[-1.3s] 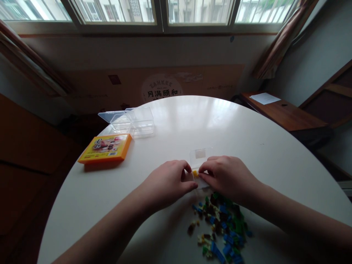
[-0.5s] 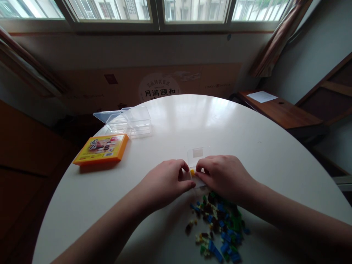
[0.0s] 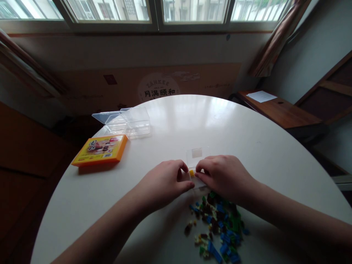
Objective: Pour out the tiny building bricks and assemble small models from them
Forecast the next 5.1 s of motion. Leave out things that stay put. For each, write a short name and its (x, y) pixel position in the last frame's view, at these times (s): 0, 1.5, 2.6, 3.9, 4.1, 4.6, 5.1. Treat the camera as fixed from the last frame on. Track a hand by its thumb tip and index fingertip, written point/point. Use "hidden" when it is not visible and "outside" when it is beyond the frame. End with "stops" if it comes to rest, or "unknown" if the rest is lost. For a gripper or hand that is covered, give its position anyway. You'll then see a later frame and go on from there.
left hand: (194, 185)/(187, 179) (194, 183)/(187, 179) (194, 183)/(188, 179) (195, 184)/(188, 176) (192, 180)/(184, 174) (190, 222)/(198, 232) (185, 230)/(194, 237)
right hand: (200, 172)/(200, 177) (199, 173)/(196, 177) (199, 173)/(198, 179) (200, 172)/(197, 174) (203, 172)/(201, 173) (211, 166)/(207, 167) (212, 167)/(207, 167)

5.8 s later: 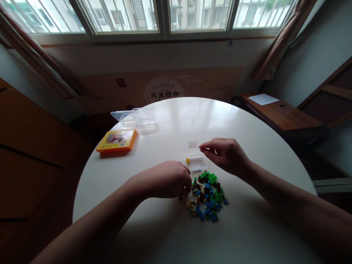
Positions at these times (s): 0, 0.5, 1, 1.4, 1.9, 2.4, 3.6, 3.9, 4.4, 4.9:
tiny yellow brick: hidden hidden (186, 178) (185, 167) (190, 164) (192, 155) (190, 160) stops
left hand: (184, 191)/(188, 198) (185, 194)/(185, 199) (183, 182)/(187, 184) (188, 171)/(182, 171) (192, 164)/(188, 166) (194, 153)/(191, 158) (188, 166)/(185, 161) stops
right hand: (204, 151)/(200, 151) (204, 150)/(200, 149) (203, 152)/(199, 151) (198, 167)/(195, 165) (193, 167)/(192, 166) (196, 157)/(195, 158) (196, 164)/(191, 165) stops

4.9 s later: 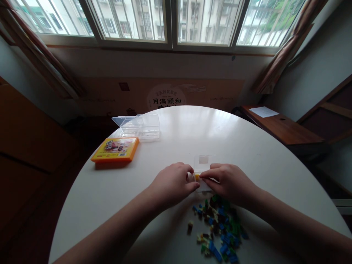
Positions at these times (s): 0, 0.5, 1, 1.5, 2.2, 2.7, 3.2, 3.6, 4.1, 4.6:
left hand: (199, 184)/(193, 179) (199, 184)/(194, 180) (199, 184)/(194, 179) (199, 184)/(194, 178) (199, 212)/(206, 218) (193, 215)/(200, 222) (198, 212)/(208, 219) (199, 208)/(206, 214) (199, 209)/(206, 216) (193, 206)/(199, 213)
right hand: (205, 180)/(200, 182) (205, 179)/(200, 181) (206, 179)/(200, 181) (207, 179)/(202, 180) (223, 204)/(220, 209) (233, 229)/(242, 242) (228, 226)/(234, 237) (230, 223)/(240, 234) (231, 229)/(240, 237) (228, 232)/(235, 238)

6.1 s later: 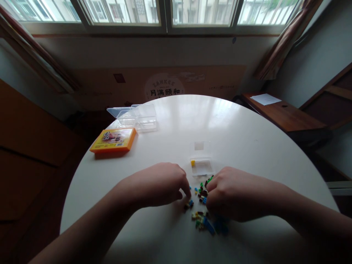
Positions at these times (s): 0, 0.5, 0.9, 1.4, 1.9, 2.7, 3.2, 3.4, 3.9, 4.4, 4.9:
left hand: (178, 198)/(189, 206) (176, 176)/(164, 182) (182, 181)/(171, 187) (186, 184)/(176, 188) (187, 183)/(176, 187) (187, 176)/(175, 180) (185, 175)/(176, 180) stops
right hand: (218, 208)/(225, 212) (216, 205)/(223, 211) (214, 206)/(213, 214) (213, 207)/(214, 216) (213, 202)/(219, 209) (204, 167)/(201, 168) (205, 164)/(199, 165) (209, 166)/(201, 168) (207, 167)/(198, 168) (204, 166)/(194, 166) (203, 166)/(193, 166)

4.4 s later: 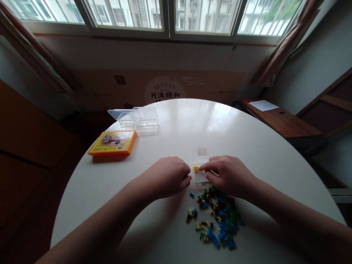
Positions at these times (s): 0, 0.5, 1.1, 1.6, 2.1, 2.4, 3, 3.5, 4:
left hand: (189, 178)/(180, 185) (189, 178)/(180, 184) (189, 179)/(180, 185) (189, 181)/(180, 186) (196, 196)/(184, 197) (197, 199)/(184, 197) (180, 191)/(181, 195) (179, 190)/(180, 195) (182, 185)/(181, 191)
right hand: (208, 172)/(197, 172) (207, 173)/(196, 172) (207, 172)/(198, 173) (210, 173)/(200, 173) (226, 217)/(223, 224) (228, 233)/(230, 238) (219, 219)/(211, 228) (217, 217)/(207, 225) (224, 219)/(220, 229)

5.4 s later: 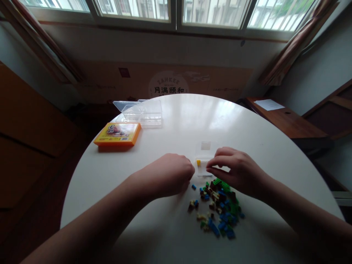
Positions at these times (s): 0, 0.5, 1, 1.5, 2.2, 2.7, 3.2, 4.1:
tiny pale yellow brick: (207, 169) (204, 166) (207, 168) (206, 167) (202, 164) stops
left hand: (185, 180)/(182, 185) (184, 180)/(182, 186) (184, 178)/(182, 184) (184, 179)/(182, 184) (184, 173)/(183, 180) stops
right hand: (209, 172)/(207, 172) (206, 166)/(204, 168) (216, 169)/(206, 170) (215, 168)/(207, 169) (212, 168)/(202, 167) (210, 168)/(200, 167) (209, 166)/(200, 166) (208, 165)/(200, 165)

